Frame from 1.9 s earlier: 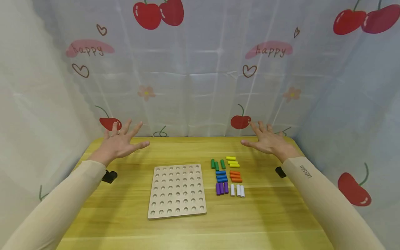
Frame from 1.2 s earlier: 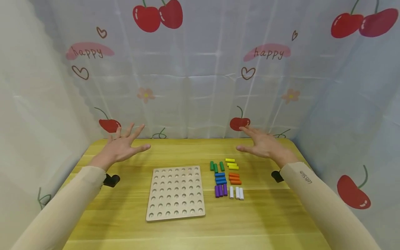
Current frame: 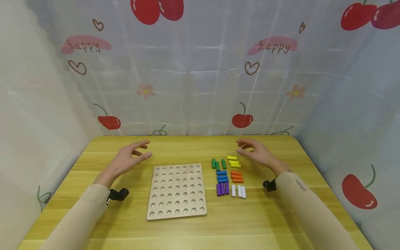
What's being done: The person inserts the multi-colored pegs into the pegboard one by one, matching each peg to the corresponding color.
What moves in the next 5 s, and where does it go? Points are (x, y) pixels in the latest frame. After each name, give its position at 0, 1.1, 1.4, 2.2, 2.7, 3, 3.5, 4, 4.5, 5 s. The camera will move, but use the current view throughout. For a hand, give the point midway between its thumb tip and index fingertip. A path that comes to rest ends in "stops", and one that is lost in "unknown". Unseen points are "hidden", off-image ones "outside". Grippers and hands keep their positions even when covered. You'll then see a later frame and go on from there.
yellow peg: (232, 158) (232, 158) (232, 158) (232, 158) (232, 156) (233, 156) (237, 155) (240, 157) (235, 161) (219, 170)
left hand: (152, 148) (155, 161) (155, 163) (155, 169) stops
right hand: (238, 146) (236, 152) (236, 153) (235, 157) (235, 157) (236, 157) (241, 155) (244, 155) (237, 159) (222, 168)

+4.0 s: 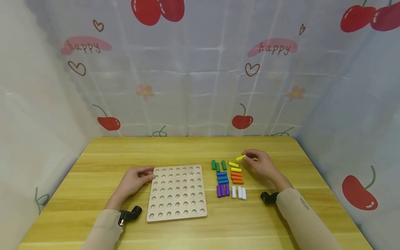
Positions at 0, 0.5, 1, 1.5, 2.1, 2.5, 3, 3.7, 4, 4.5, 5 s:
yellow peg: (241, 158) (235, 162) (219, 172) (201, 170) (184, 165) stops
right hand: (244, 156) (237, 161) (222, 169) (204, 168) (187, 162) (187, 161) (186, 163) (184, 166) (187, 163) (209, 158) (231, 157)

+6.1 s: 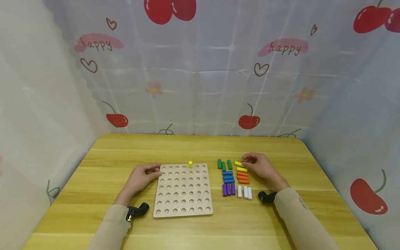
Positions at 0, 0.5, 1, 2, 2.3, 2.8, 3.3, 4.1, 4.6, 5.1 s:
yellow peg: (239, 164) (240, 162) (241, 162) (242, 155) (240, 155) (229, 158) (212, 159) (197, 162) stops
right hand: (244, 162) (244, 163) (244, 163) (245, 153) (242, 154) (231, 157) (213, 156) (200, 159) (199, 160) (199, 163)

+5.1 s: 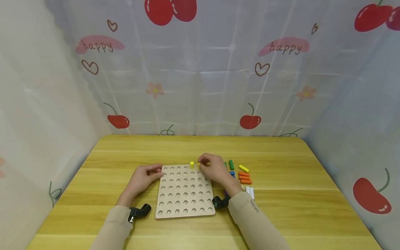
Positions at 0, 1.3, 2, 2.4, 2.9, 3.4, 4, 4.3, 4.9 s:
right hand: (200, 164) (220, 163) (243, 163) (247, 166) (248, 168) (249, 168) (250, 166) (250, 165) (244, 163)

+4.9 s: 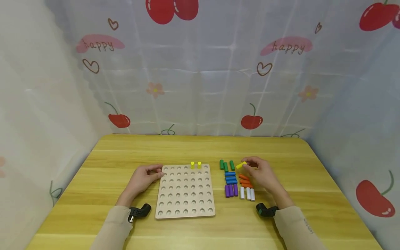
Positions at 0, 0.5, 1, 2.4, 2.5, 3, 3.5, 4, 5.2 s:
yellow peg: (241, 165) (226, 164) (208, 161) (207, 164) stops
right hand: (244, 163) (228, 160) (211, 158) (207, 162) (207, 163) (208, 163) (217, 161) (236, 164) (249, 174)

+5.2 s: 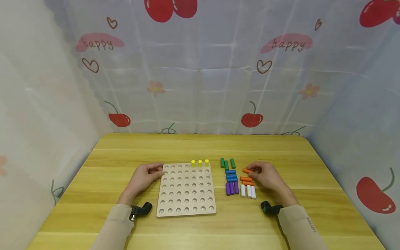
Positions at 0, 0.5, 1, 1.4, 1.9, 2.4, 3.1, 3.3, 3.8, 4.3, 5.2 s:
orange peg: (248, 171) (248, 170) (242, 167) (233, 171) (219, 170) (205, 169) (194, 167) stops
right hand: (249, 172) (250, 170) (244, 168) (235, 171) (220, 170) (205, 169) (195, 166) (194, 166) (193, 168) (194, 168) (216, 167)

